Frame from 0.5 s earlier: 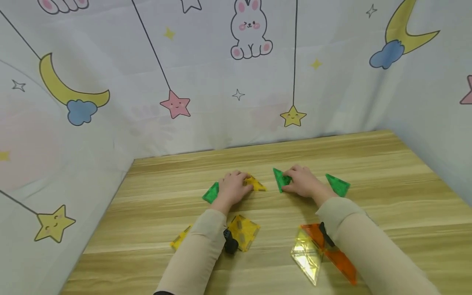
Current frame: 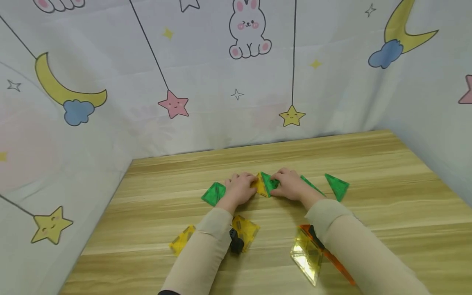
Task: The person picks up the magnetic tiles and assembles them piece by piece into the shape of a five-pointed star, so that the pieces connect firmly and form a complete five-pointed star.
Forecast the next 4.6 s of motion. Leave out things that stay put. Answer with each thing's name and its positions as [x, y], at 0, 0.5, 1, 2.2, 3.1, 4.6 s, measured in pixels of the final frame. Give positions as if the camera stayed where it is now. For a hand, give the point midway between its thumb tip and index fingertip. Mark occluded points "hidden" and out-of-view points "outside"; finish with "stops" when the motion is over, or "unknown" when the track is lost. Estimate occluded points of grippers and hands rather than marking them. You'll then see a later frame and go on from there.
green triangular magnetic tile: [308, 183] [307, 185] [306, 188] [296, 195] stops
green triangular magnetic tile: [338, 186] [338, 186] [338, 186] [340, 186] [305, 192] [304, 191]
left hand: [253, 182] [257, 185] [260, 183] [287, 188] [287, 190] [290, 232]
right hand: [266, 185] [275, 181] [302, 184] [330, 184] [295, 192] [323, 235]

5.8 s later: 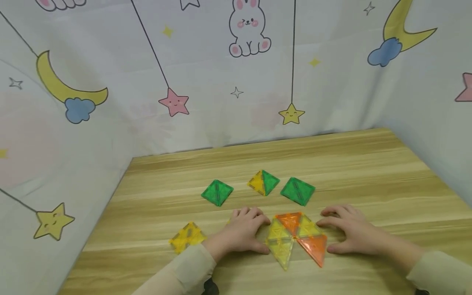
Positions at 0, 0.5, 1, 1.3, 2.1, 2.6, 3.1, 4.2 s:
orange and yellow five-tile pentagon: [295, 238] [295, 237] [294, 236] [294, 237] [296, 237] [296, 232] [291, 223] [291, 230]
left hand: [266, 235] [266, 235] [266, 235] [266, 235] [268, 234] [278, 223] [279, 213] [281, 217]
right hand: [314, 234] [311, 235] [311, 233] [312, 233] [289, 211] [289, 210] [288, 202] [287, 219]

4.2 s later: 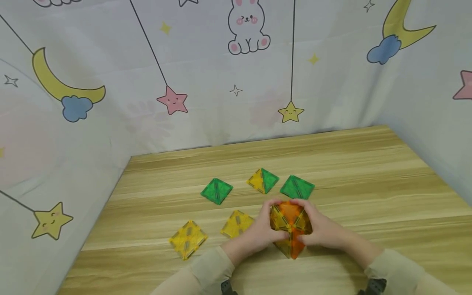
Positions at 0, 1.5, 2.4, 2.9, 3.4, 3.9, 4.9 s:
green triangular magnetic tile: [292, 189] [292, 189] [291, 192] [287, 200] [284, 201] [285, 200] [285, 215]
green triangular magnetic tile: [302, 187] [302, 187] [301, 189] [299, 197] [297, 200] [296, 199] [296, 216]
orange and yellow five-tile pentagon: [291, 228] [292, 241] [294, 245] stops
left hand: [281, 215] [282, 231] [275, 200] [279, 198] [279, 198] [277, 189] [277, 204]
right hand: [287, 217] [289, 231] [292, 192] [295, 198] [293, 199] [292, 190] [289, 201]

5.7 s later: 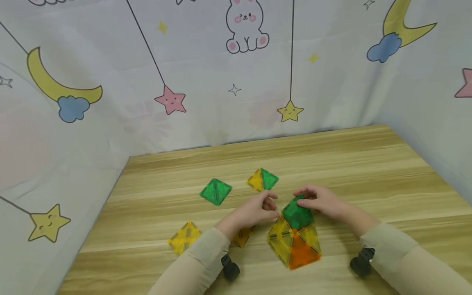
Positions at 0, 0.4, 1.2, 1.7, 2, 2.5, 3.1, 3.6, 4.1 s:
yellow triangular magnetic tile: [257, 180] [257, 180] [261, 186] [263, 189] [271, 193] [270, 191] [268, 190] [276, 195] [281, 210]
green triangular magnetic tile: [268, 179] [268, 179] [272, 184] [275, 185] [280, 187] [280, 188] [280, 188] [289, 193] [292, 207]
green triangular magnetic tile: [293, 212] [306, 209] stops
green triangular magnetic tile: [303, 217] [315, 216] stops
left hand: [274, 204] [267, 199] [257, 185] [257, 187] [260, 191] [261, 191] [263, 189] [267, 185] [270, 198]
right hand: [290, 197] [310, 198] [301, 185] [284, 186] [280, 187] [279, 187] [277, 187] [277, 180] [277, 191]

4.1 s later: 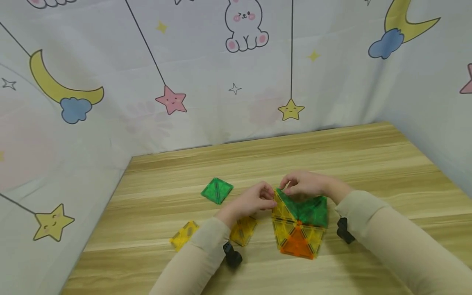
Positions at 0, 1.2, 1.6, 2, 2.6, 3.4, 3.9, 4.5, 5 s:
yellow triangular magnetic tile: [281, 209] [298, 204] [303, 203] stops
green triangular magnetic tile: [291, 206] [310, 206] [315, 208] stops
green triangular magnetic tile: [310, 207] [328, 216] stops
green triangular magnetic tile: [319, 216] [331, 227] [333, 230] stops
yellow two-tile magnetic square: [242, 230] [242, 230] [242, 230] [242, 230] [240, 228] [242, 224] [246, 220] [267, 213] [284, 213]
left hand: [270, 197] [252, 200] [239, 206] [228, 216] [227, 223] [230, 221] [234, 210] [256, 198] [268, 201]
right hand: [277, 189] [295, 189] [295, 183] [275, 196] [247, 219] [245, 215] [249, 205] [266, 195] [277, 196]

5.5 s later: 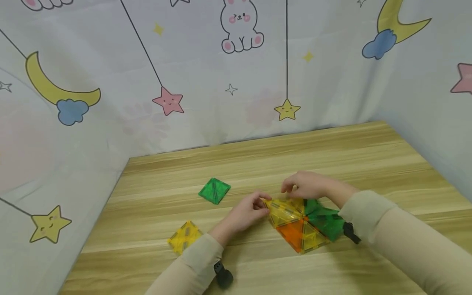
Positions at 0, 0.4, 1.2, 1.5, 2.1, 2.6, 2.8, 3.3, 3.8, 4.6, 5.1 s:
yellow two-tile magnetic square: [185, 238] [185, 238] [185, 238] [185, 238] [189, 238] [219, 238] [228, 238] [240, 237] [236, 237] [241, 231] [261, 230]
left hand: [266, 204] [256, 200] [214, 204] [193, 218] [188, 232] [216, 230] [225, 228] [238, 229] [231, 231] [237, 219] [250, 213]
right hand: [280, 194] [287, 194] [293, 188] [291, 189] [289, 188] [276, 199] [269, 206] [257, 225] [251, 231] [251, 220] [262, 215]

